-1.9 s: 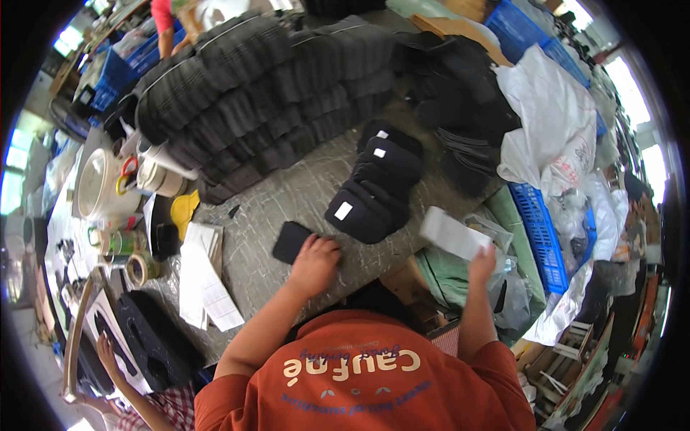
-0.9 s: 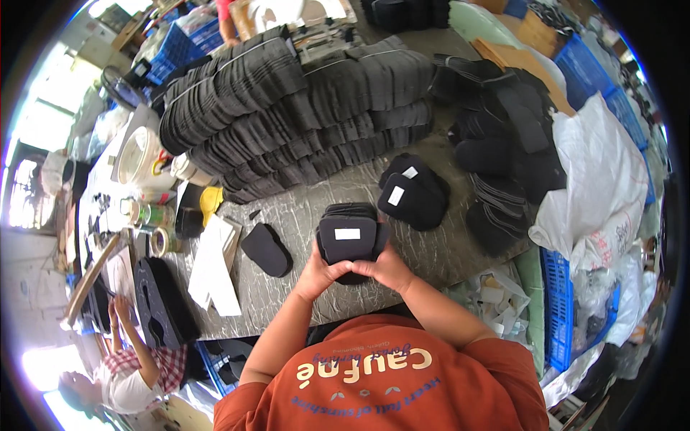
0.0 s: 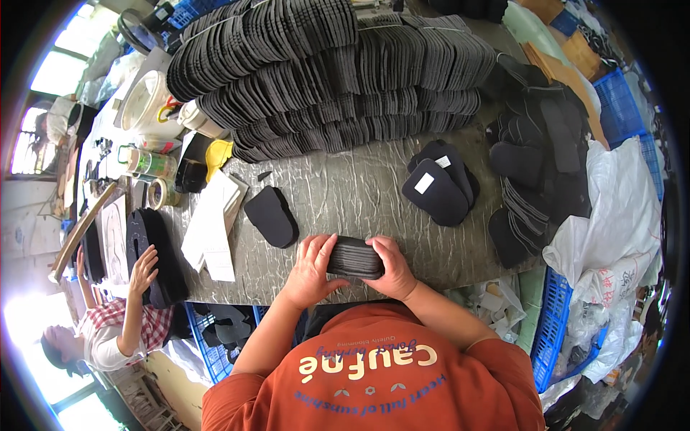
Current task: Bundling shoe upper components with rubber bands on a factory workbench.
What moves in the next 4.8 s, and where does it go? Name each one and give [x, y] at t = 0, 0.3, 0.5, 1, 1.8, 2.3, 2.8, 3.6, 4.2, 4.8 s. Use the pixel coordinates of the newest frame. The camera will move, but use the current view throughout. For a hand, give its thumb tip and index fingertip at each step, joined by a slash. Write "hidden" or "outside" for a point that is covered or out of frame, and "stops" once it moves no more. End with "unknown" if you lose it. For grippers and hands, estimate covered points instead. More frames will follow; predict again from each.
labelled stack of black pieces: [354, 258] [362, 252] [335, 203] [335, 195] [335, 195] [352, 202] [384, 237] [380, 234] [378, 234] [343, 241]
labelled stack of black pieces: [440, 186] [440, 186] [429, 179] [422, 217] [407, 247] [376, 274] [386, 256] hidden hidden hidden
rubber band: hidden hidden hidden hidden hidden hidden hidden hidden [260, 159] [265, 250]
left hand: [346, 289]/[335, 236] [341, 275]/[341, 229] [335, 219]/[307, 190] [410, 240]/[387, 199] [384, 261]/[398, 218] [352, 218]/[323, 190] [369, 286]/[366, 216] [285, 214]/[281, 210] [257, 167]/[258, 166] [282, 199]/[285, 186]
right hand: [359, 277]/[374, 239] [361, 279]/[376, 227] [412, 188]/[447, 142] [419, 222]/[448, 196] [398, 269]/[426, 218] [392, 281]/[396, 258] [392, 274]/[416, 217] [399, 256]/[366, 210] [397, 277]/[398, 219] [325, 268]/[306, 213]

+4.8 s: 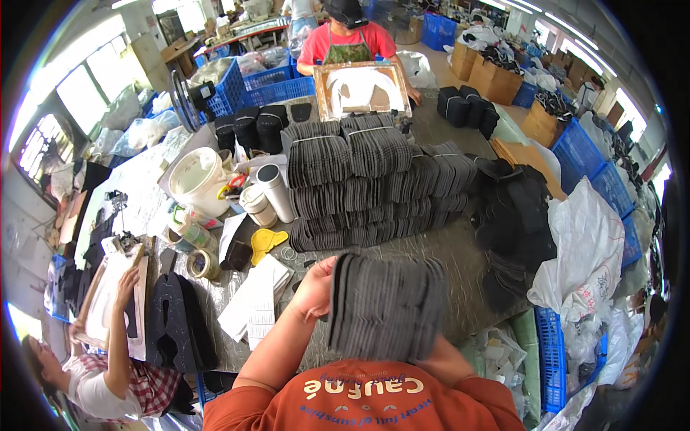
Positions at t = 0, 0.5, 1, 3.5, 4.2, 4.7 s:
single black fabric piece: [316, 293] [316, 293] [316, 293] [311, 302] [492, 289] [492, 289]
labelled stack of black pieces: [386, 307] [438, 305] [428, 283] [335, 131] stops
white label sheet: [260, 315] [260, 315] [260, 315] [269, 316] [319, 315] [376, 299]
thick stack of black pieces: hidden hidden hidden hidden [507, 278] [494, 284]
rubber band: [332, 312] [395, 302] [421, 308] hidden hidden hidden
left hand: [347, 274]/[352, 264] [367, 276]/[389, 275] [408, 318]/[413, 310] [258, 324]/[254, 322] [296, 306]/[289, 292] [469, 301]/[492, 282]
right hand: [382, 321]/[357, 288] [459, 322]/[435, 270] [460, 301]/[447, 248] [324, 307]/[335, 287] [472, 287]/[488, 276] [493, 294]/[502, 266]

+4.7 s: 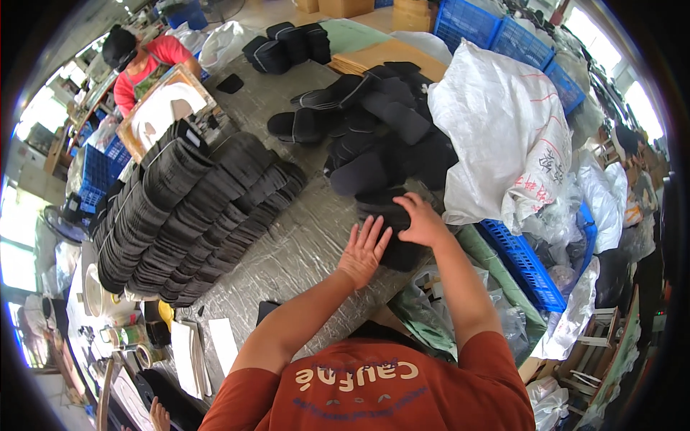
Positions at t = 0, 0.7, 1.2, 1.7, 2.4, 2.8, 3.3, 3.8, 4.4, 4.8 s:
thick stack of black pieces: [392, 227] [378, 241] [364, 250] [354, 240] [354, 240] [350, 250] [350, 249] [348, 230] [344, 245] [351, 246]
left hand: [373, 258]/[387, 229] [357, 267]/[361, 216] [361, 282]/[354, 221] [341, 268]/[338, 219] [352, 233]/[334, 216] [343, 235]/[325, 228] [347, 270]/[334, 233] [343, 257]/[326, 214] [318, 242]/[321, 236] [352, 259]/[330, 227]
right hand: [400, 236]/[396, 200] [387, 277]/[389, 219] [363, 279]/[372, 230] [361, 262]/[372, 212] [351, 271]/[363, 216] [358, 289]/[365, 276] [367, 276]/[374, 259] [377, 294]/[383, 281] [355, 266]/[361, 214] [353, 271]/[355, 216]

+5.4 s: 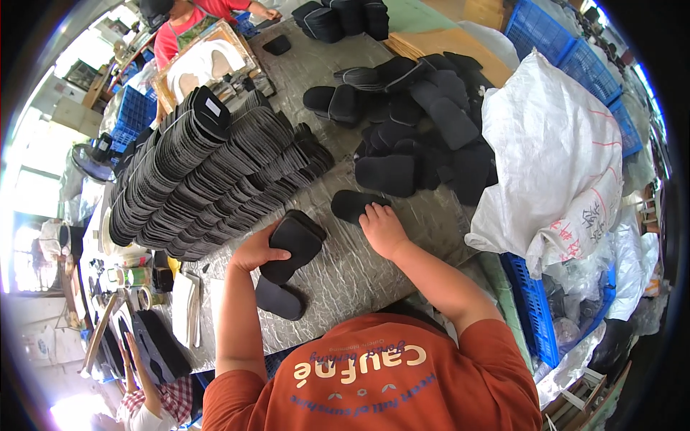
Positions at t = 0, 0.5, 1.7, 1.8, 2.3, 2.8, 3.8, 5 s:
small stack of black pieces: [385, 173] [384, 177] [281, 246] [283, 244] hidden hidden hidden hidden
loose bunch of black pieces: [390, 138] [390, 138] [386, 151] [388, 149] [401, 156] [409, 179] [398, 229] [401, 245]
left hand: [289, 259]/[284, 221] [355, 205]/[338, 169] [270, 258]/[263, 240] [269, 255]/[259, 234] [388, 172]/[363, 144] [392, 193]/[379, 157] [363, 245]/[362, 239] [378, 259]/[373, 253]
right hand: [369, 227]/[365, 219] [399, 177]/[413, 155] [408, 164]/[414, 151] [408, 164]/[414, 151] [441, 258]/[443, 250] [419, 210]/[433, 173] [422, 263]/[427, 255] [411, 280]/[416, 265]

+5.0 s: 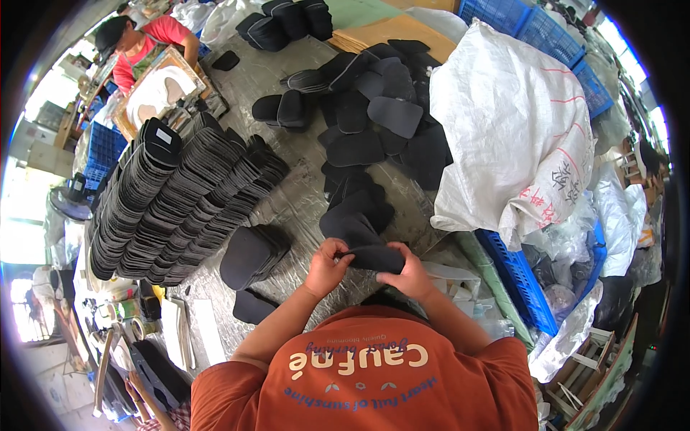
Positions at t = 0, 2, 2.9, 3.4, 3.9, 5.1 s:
thick stack of black pieces: [253, 255] [253, 255] [253, 255] [240, 263] [285, 277] [302, 281]
loose bunch of black pieces: [364, 239] [374, 243] [386, 234] [241, 257] hidden hidden
left hand: [348, 256]/[342, 251] [326, 230]/[342, 222] [375, 258]/[371, 221] [232, 265]/[230, 247] [291, 273]/[267, 243] [319, 304]/[286, 260]
right hand: [383, 272]/[386, 257] [383, 264]/[396, 228] [390, 236]/[393, 221] [249, 254]/[248, 223] [313, 298]/[300, 271] [326, 312]/[297, 296]

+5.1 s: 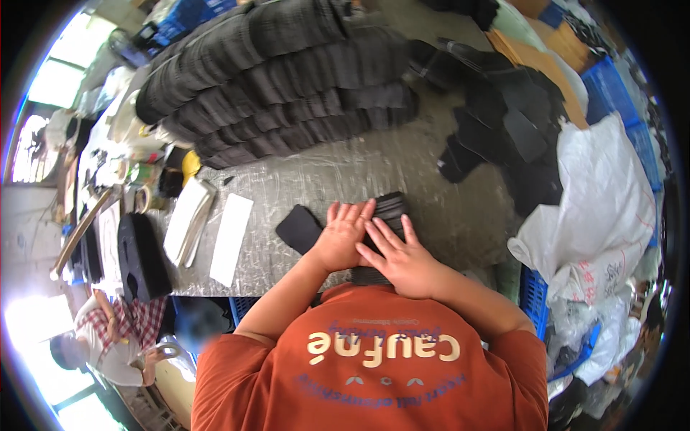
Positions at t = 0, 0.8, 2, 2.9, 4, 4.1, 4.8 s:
thick stack of black pieces: [379, 232] [387, 233] [379, 237] [384, 217] [386, 194] [386, 192] [431, 203]
rubber band: hidden [217, 173] [376, 199] [390, 237] [395, 226] [394, 222] [413, 215]
left hand: [376, 262]/[370, 201] [223, 181]/[222, 179] [373, 226]/[374, 188] [364, 294]/[366, 279] [365, 262]/[370, 258] [367, 259]/[372, 254] [375, 210]/[379, 204]
right hand: [384, 274]/[365, 244] [399, 273]/[381, 214] [399, 269]/[376, 217] [399, 249]/[409, 188] [390, 221]/[428, 170] [390, 219]/[427, 168] [453, 224]/[429, 196]

